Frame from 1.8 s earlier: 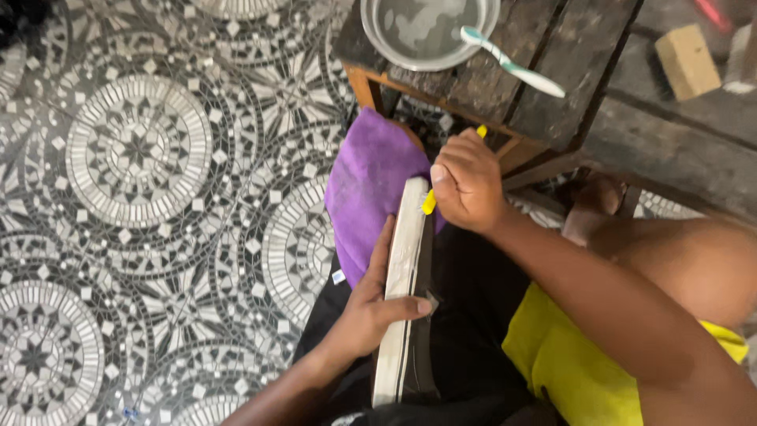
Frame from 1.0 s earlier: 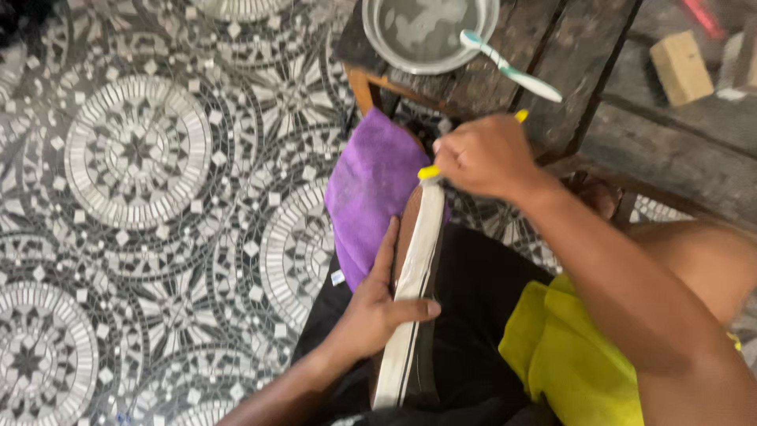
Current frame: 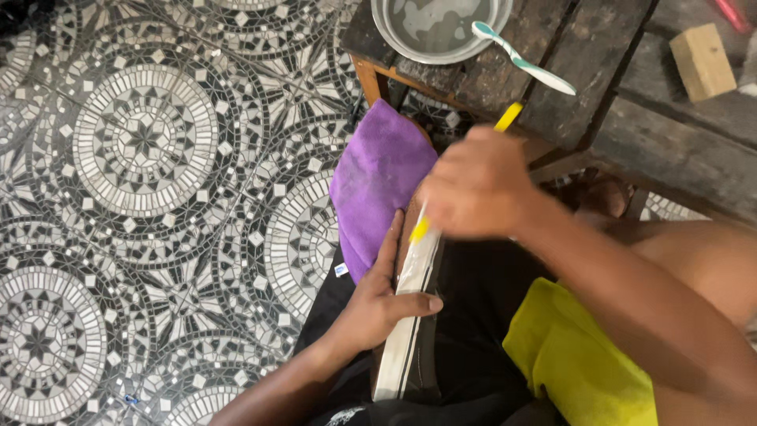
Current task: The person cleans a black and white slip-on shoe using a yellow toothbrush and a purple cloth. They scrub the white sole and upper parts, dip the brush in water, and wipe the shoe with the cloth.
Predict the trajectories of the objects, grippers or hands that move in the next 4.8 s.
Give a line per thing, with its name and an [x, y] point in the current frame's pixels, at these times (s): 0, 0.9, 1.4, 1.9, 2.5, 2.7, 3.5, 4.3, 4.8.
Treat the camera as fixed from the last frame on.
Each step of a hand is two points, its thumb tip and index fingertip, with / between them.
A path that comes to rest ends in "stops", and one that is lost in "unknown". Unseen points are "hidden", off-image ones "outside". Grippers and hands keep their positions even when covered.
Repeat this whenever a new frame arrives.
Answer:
yellow toothbrush: [466, 173] [504, 175] [482, 192] [479, 194] [490, 163] [483, 180] [498, 142] [484, 135] [464, 151]
right hand: [442, 180]/[457, 191] [442, 212]/[476, 203] [439, 221]/[463, 214] [436, 222]/[461, 216] [413, 225]/[436, 218] [424, 209]/[448, 213] [453, 151]/[479, 174] [455, 146]/[472, 169] [444, 145]/[470, 164]

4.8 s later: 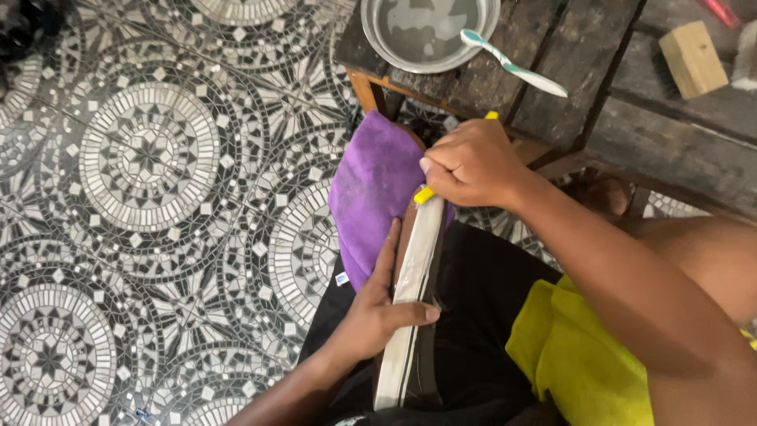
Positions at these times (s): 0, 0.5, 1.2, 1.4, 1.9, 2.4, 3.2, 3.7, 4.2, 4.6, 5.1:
yellow toothbrush: [457, 157] [480, 151] [468, 176] [483, 159] [464, 168] [458, 174] [473, 158] [473, 154] [467, 164] [477, 141] [459, 156]
right hand: [436, 152]/[463, 171] [450, 153]/[471, 173] [450, 170]/[462, 187] [461, 152]/[476, 177] [455, 160]/[455, 186] [451, 159]/[452, 188] [456, 155]/[462, 175] [448, 153]/[463, 172] [444, 161]/[462, 178] [450, 153]/[468, 174] [434, 151]/[462, 172]

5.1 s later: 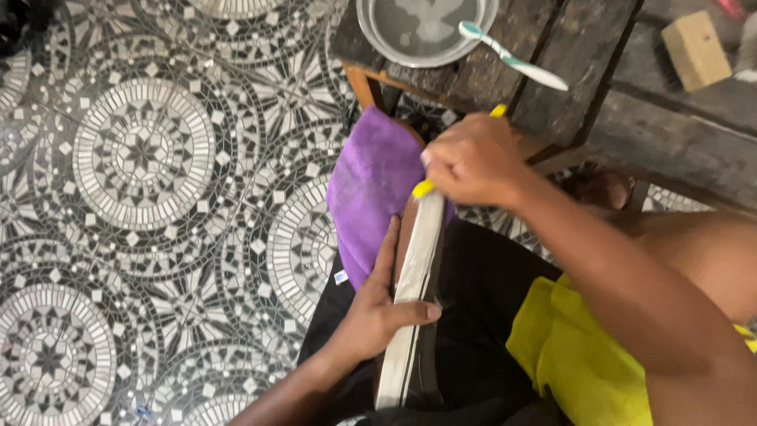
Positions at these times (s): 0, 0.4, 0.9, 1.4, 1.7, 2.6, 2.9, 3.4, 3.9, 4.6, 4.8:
black and white slip-on shoe: [412, 296] [410, 294] [406, 290] [406, 292] [406, 294] [412, 300] [412, 294] [412, 301] [400, 302] [339, 298] [349, 281]
yellow toothbrush: [459, 151] [483, 142] [460, 164] [452, 168] [455, 160] [469, 150] [478, 165] [531, 118] outside [541, 16] [541, 16]
left hand: [435, 310]/[394, 217] [434, 309]/[394, 215] [426, 305]/[392, 218] [424, 307]/[391, 219] [426, 308]/[392, 219] [435, 312]/[394, 217] [435, 308]/[393, 215] [431, 308]/[396, 218] [416, 318]/[388, 221] [355, 305]/[322, 225] [369, 304]/[317, 206]
right hand: [433, 147]/[462, 169] [463, 154]/[464, 171] [448, 156]/[453, 177] [447, 150]/[447, 178] [439, 144]/[452, 169] [440, 150]/[465, 170] [433, 179]/[454, 199] [511, 104]/[520, 130] outside outside [389, 166]/[427, 97]

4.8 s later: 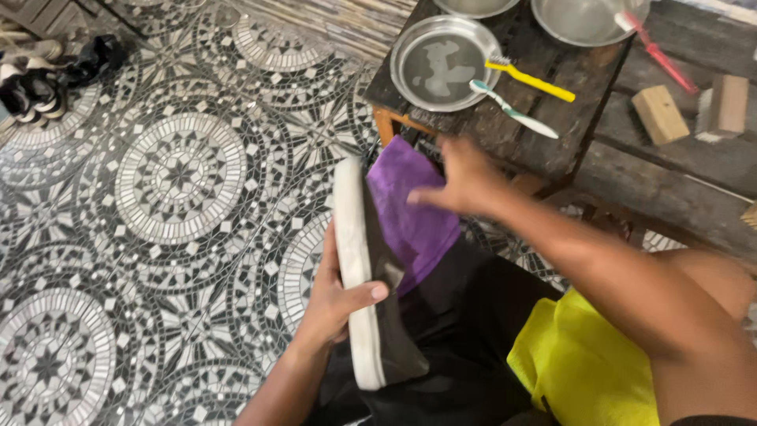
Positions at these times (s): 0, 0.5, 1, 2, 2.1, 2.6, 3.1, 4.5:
black and white slip-on shoe: [369, 275] [384, 278] [414, 310] [420, 326] [422, 331] [447, 320] [448, 319] [408, 215]
purple cloth: [414, 213] [457, 173] [425, 242] [448, 226] [450, 225] [524, 193] [508, 247] [418, 176]
left hand: [386, 290]/[346, 213] [410, 315]/[344, 202] [446, 336]/[431, 272] [448, 352]/[434, 236] [448, 353]/[426, 227] [452, 386]/[445, 229] [458, 371]/[441, 233] [433, 250]/[353, 159]
right hand: [407, 189]/[441, 139] [461, 192]/[465, 155] [392, 298]/[396, 275] [450, 265]/[434, 245] [458, 241]/[443, 226] [508, 151]/[502, 155] [470, 197]/[460, 196] [452, 332]/[439, 203]

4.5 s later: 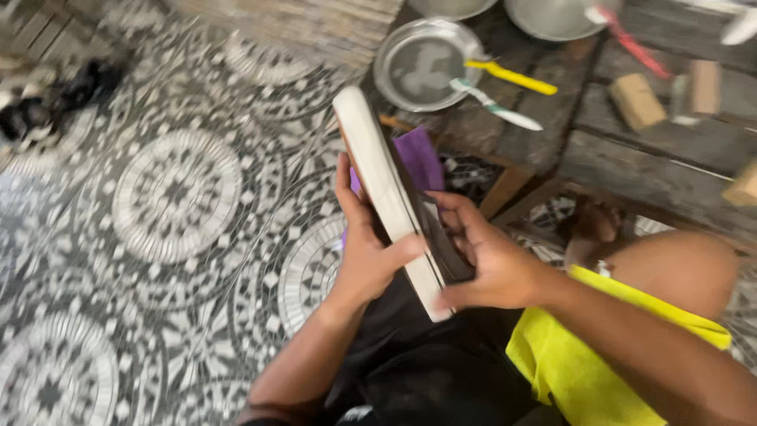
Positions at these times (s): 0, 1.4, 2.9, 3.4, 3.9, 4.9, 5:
black and white slip-on shoe: [400, 207] [474, 176] [454, 297] [404, 296] [405, 292] [422, 250] [422, 250]
purple cloth: [408, 168] [386, 218] [380, 193] stops
white and teal toothbrush: [494, 108] [494, 108] [494, 108] [494, 108] [485, 77] outside outside
left hand: [426, 239]/[345, 156] [378, 156]/[370, 158] [382, 400]/[560, 315] [410, 305]/[447, 246] [403, 330]/[456, 250] [435, 232]/[467, 208] [432, 231]/[467, 209]
right hand: [447, 317]/[430, 195] [531, 268]/[493, 165] [360, 291]/[325, 241] [502, 145]/[504, 122] [495, 90]/[496, 79] outside outside

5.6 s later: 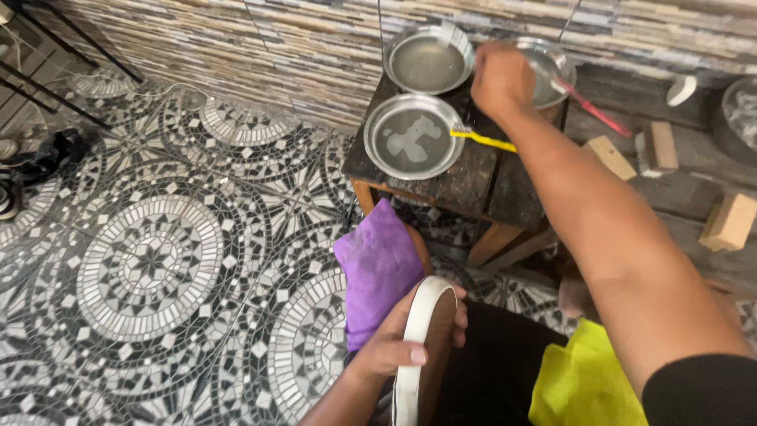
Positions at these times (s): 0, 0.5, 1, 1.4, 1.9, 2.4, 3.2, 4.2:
black and white slip-on shoe: [421, 350] [425, 369] [437, 355] [427, 387] [462, 418] outside outside outside
white and teal toothbrush: [475, 54] [468, 36] [475, 42] [494, 78] [532, 347] [505, 371] [514, 397] outside
left hand: [422, 358]/[460, 294] [422, 415]/[463, 331] [438, 401]/[470, 331] [461, 423]/[455, 321] outside/[477, 362] outside/[484, 389] outside/[488, 394] outside/[498, 404]
right hand: [483, 76]/[472, 73] [476, 60]/[469, 59] [481, 66]/[474, 59] [501, 86]/[499, 69] [542, 313]/[534, 305] [517, 373]/[520, 370] [522, 382]/[521, 383] [540, 398]/[544, 413]

